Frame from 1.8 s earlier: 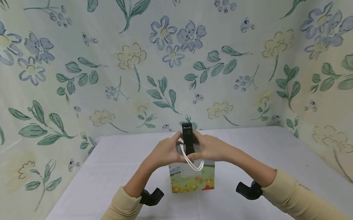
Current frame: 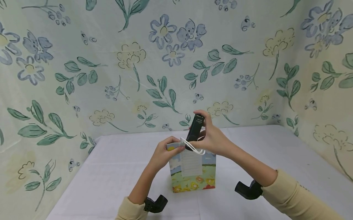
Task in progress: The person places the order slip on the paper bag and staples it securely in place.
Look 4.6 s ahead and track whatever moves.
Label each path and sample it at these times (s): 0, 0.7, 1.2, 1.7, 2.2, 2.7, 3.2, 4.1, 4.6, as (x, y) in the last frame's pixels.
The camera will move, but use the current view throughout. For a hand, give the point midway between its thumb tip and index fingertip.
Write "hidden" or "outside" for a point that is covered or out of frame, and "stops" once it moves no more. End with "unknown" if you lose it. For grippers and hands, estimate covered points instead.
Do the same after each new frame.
black stapler: (195, 131) (198, 132) (210, 130) (223, 131) (236, 142) (245, 155) (247, 166) (246, 178) (246, 186)
right hand: (194, 128) (204, 129) (217, 127) (228, 130) (239, 141) (247, 154) (250, 166) (253, 181) (251, 184)

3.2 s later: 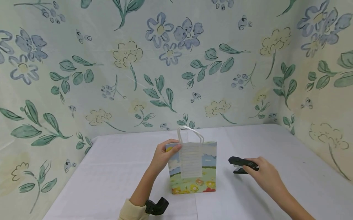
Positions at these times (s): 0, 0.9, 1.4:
black stapler: (244, 165) (243, 177) (243, 185)
right hand: (247, 165) (250, 180) (248, 183)

